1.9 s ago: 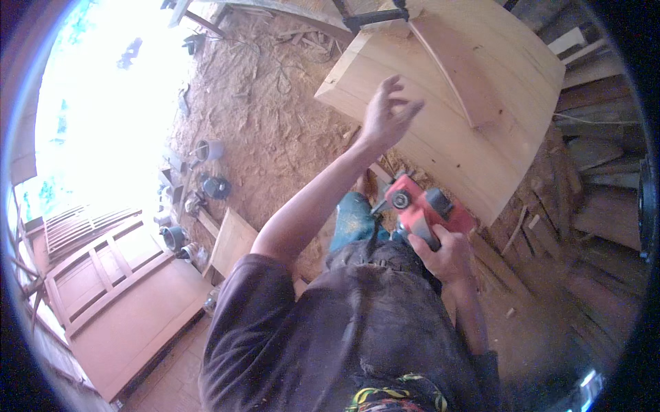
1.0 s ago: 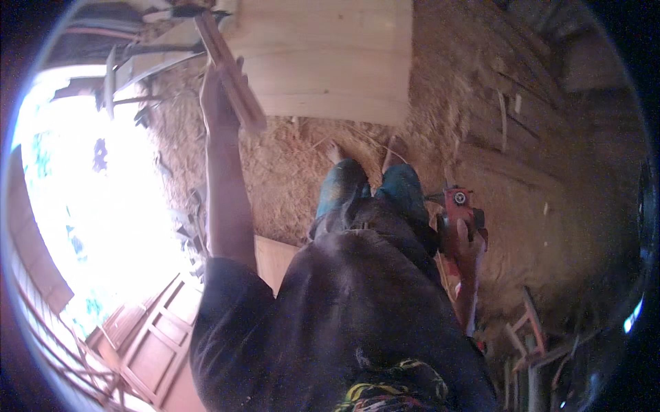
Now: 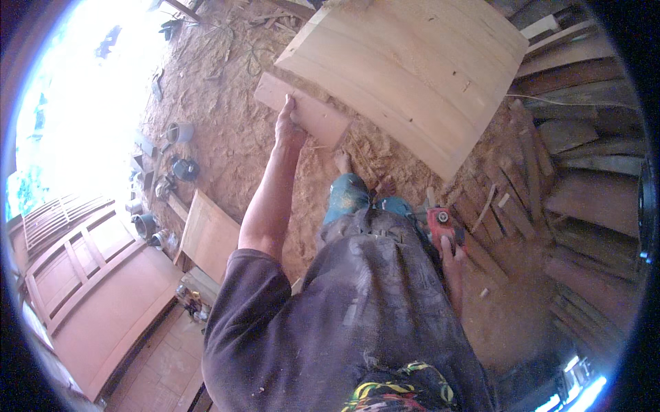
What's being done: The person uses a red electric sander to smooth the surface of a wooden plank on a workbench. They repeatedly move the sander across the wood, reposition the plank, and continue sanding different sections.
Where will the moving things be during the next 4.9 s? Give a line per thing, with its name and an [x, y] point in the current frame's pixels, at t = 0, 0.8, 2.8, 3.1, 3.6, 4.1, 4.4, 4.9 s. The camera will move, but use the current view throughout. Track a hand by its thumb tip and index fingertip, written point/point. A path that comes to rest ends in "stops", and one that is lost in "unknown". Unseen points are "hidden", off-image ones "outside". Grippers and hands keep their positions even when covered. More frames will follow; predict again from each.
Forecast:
red electric planer: [445, 231] [439, 236] [434, 249] [453, 259] [523, 261] [531, 223] [547, 214] [567, 157]
short grooved wooden block: [302, 109] [313, 106] [356, 97] [367, 52] [383, 55] stops
thin pale power cord: [562, 102] [562, 102] [562, 102] [562, 102] [447, 282] [431, 203] [453, 190] [532, 89]
left hand: [287, 95]/[299, 93] [296, 89]/[304, 87] [329, 81]/[334, 75] [350, 57]/[336, 48] [420, 274]/[434, 265] [353, 187]/[348, 185] [376, 211]/[366, 212] [424, 173]/[424, 176]
right hand: [444, 237]/[443, 243] [438, 244]/[439, 245] [439, 251]/[437, 249] [468, 264]/[458, 262] [549, 292]/[543, 282] [547, 224]/[543, 225] [553, 208]/[549, 210] [570, 149]/[569, 153]

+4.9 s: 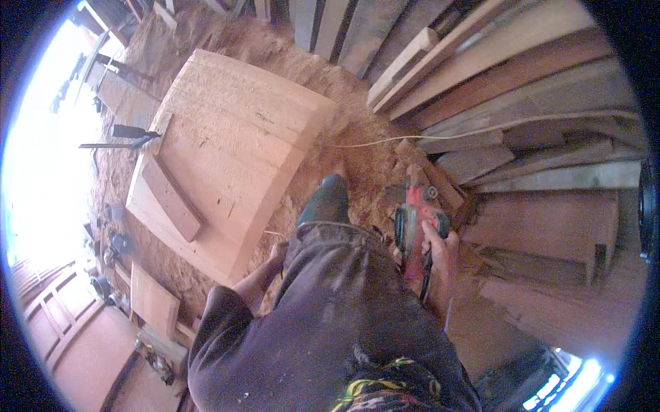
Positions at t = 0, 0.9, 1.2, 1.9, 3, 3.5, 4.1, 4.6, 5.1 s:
red electric planer: [421, 232] [356, 26] [316, 9] outside [169, 32] [193, 48] [210, 54] [194, 26] outside
short grooved wooden block: [171, 198] [171, 198] [171, 198] [171, 198] [171, 198] [171, 198] [171, 198] [171, 198] [187, 214]
thin pale power cord: [397, 139] [332, 193] [360, 95] [350, 88] [417, 94] stops
left hand: [293, 244]/[295, 246] [352, 187]/[353, 190] [360, 167]/[357, 169] [341, 145]/[339, 151] [266, 36]/[273, 52] [218, 32]/[234, 53] [228, 43]/[244, 62] [223, 149]/[239, 154] [185, 221]/[233, 244]
right hand: [425, 221]/[427, 224] [350, 24]/[357, 23] [313, 11]/[316, 11] outside [175, 7]/[172, 25] [187, 30]/[188, 43] [208, 34]/[207, 42] [202, 5]/[197, 13] outside

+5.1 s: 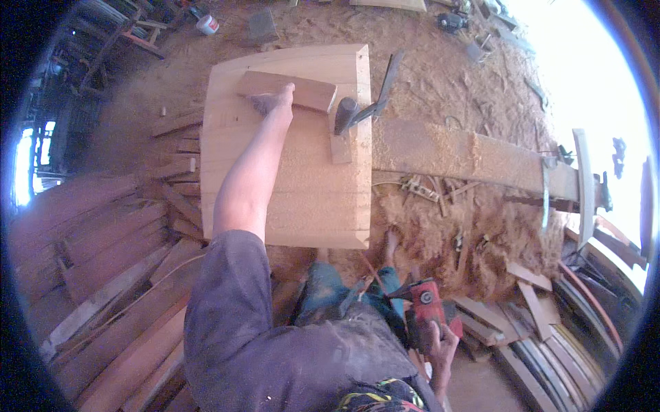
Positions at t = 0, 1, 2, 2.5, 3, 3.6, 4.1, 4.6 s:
red electric planer: [431, 314] [431, 295] [419, 283] [423, 289] [425, 292] [410, 283] [385, 276] [387, 284]
short grooved wooden block: [288, 90] [283, 144] [233, 268] [251, 253] [254, 254] [264, 260] [292, 247] [254, 277]
left hand: [295, 81]/[246, 97] [290, 161]/[266, 136] [226, 261]/[235, 253] [238, 246]/[249, 237] [239, 244]/[250, 237] [279, 253]/[294, 246] [302, 251]/[316, 246] [277, 277]/[282, 266]
right hand: [431, 323]/[430, 329] [441, 295]/[433, 302] [427, 283]/[424, 287] [429, 289]/[425, 291] [427, 291]/[424, 300] [411, 283]/[411, 283] [380, 279]/[392, 285] [381, 285]/[391, 290]

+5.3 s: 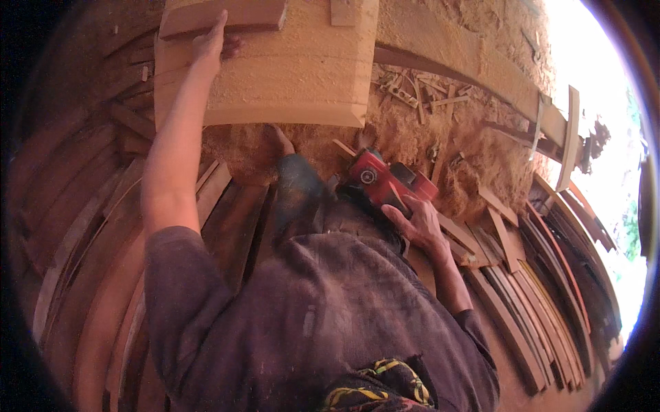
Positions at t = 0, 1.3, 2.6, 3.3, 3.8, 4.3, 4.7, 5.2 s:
red electric planer: [390, 185] [336, 132] [293, 127] [352, 131] [277, 126] [190, 130] [255, 128] [378, 135]
left hand: [229, 13]/[227, 27] [323, 162]/[280, 150] [260, 162]/[239, 145] [337, 163]/[298, 141] [266, 155]/[246, 136] [181, 161]/[170, 149] [220, 150]/[205, 135] [362, 163]/[349, 142]
right hand: [384, 210]/[395, 207] [334, 158]/[351, 149] [262, 166]/[291, 151] [353, 158]/[371, 154] [263, 152]/[285, 143] [152, 164]/[174, 152] [224, 169]/[258, 154] [382, 161]/[396, 156]

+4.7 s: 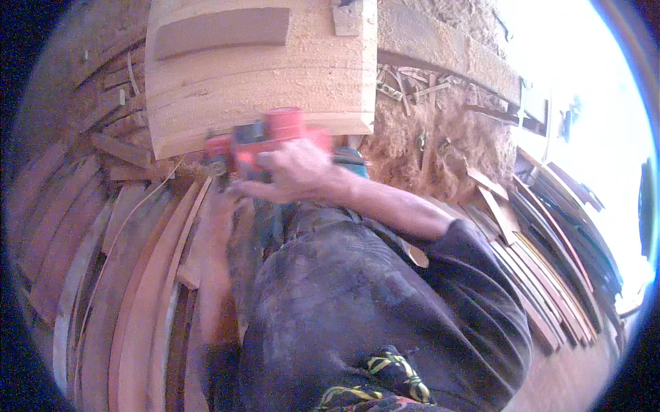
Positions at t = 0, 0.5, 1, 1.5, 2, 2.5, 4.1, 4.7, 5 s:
red electric planer: [263, 147] [384, 141] [338, 142] [294, 140] [231, 147] [234, 151] [285, 145] [206, 151] [183, 162]
left hand: [227, 173]/[207, 158] [372, 170]/[354, 149] [324, 169]/[308, 152] [282, 168]/[265, 152] [217, 186]/[205, 168] [210, 182]/[195, 167] [269, 169]/[254, 154] [201, 184]/[187, 169] [176, 188]/[158, 177]
right hand: [243, 195]/[272, 174] [393, 167]/[403, 160] [340, 173]/[357, 163] [295, 170]/[312, 162] [205, 190]/[225, 177] [210, 203]/[236, 182] [281, 174]/[298, 163] [180, 188]/[203, 173] [162, 209]/[187, 186]

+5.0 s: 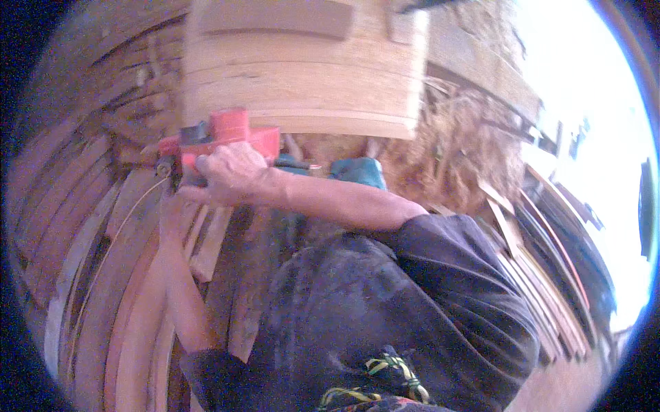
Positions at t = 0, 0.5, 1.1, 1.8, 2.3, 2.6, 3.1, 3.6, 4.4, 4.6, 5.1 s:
red electric planer: [214, 146] [411, 150] [408, 149] [356, 139] [298, 133] [246, 133] [288, 157] [422, 147] [404, 145] [396, 143] [365, 140]
left hand: [199, 174]/[180, 160] [387, 180]/[360, 152] [393, 176]/[359, 151] [338, 167]/[314, 147] [277, 166]/[262, 148] [226, 170]/[214, 153] [234, 184]/[216, 170] [392, 179]/[352, 157] [380, 172]/[351, 158] [377, 172]/[331, 152] [349, 170]/[306, 153]
right hand: [192, 194]/[220, 172] [416, 179]/[420, 163] [418, 176]/[426, 171] [355, 168]/[371, 161] [288, 163]/[308, 155] [215, 170]/[241, 159] [268, 215]/[294, 188] [434, 180]/[439, 168] [416, 179]/[425, 170] [406, 176]/[416, 169] [372, 172]/[385, 163]

